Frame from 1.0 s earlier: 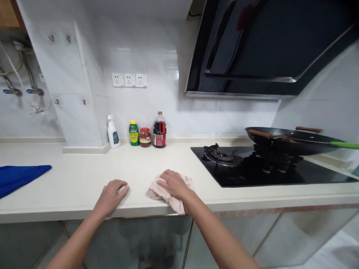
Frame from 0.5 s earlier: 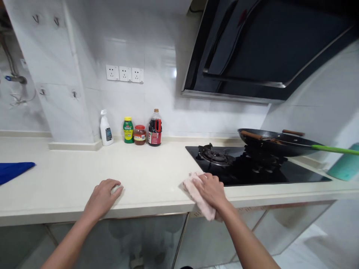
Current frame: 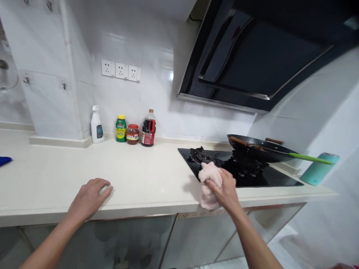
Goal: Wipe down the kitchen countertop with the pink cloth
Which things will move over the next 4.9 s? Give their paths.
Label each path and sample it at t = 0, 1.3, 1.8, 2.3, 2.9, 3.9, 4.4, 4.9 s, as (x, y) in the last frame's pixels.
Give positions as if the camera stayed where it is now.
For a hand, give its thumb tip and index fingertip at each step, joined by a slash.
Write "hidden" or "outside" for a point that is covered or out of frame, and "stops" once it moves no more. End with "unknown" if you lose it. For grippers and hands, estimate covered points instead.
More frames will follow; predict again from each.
pink cloth: (210, 186) (211, 197) (256, 214) (234, 217) (206, 221) (156, 234) (133, 233) (78, 240)
right hand: (207, 181)/(213, 170) (210, 210)/(210, 200) (254, 209)/(260, 206) unknown

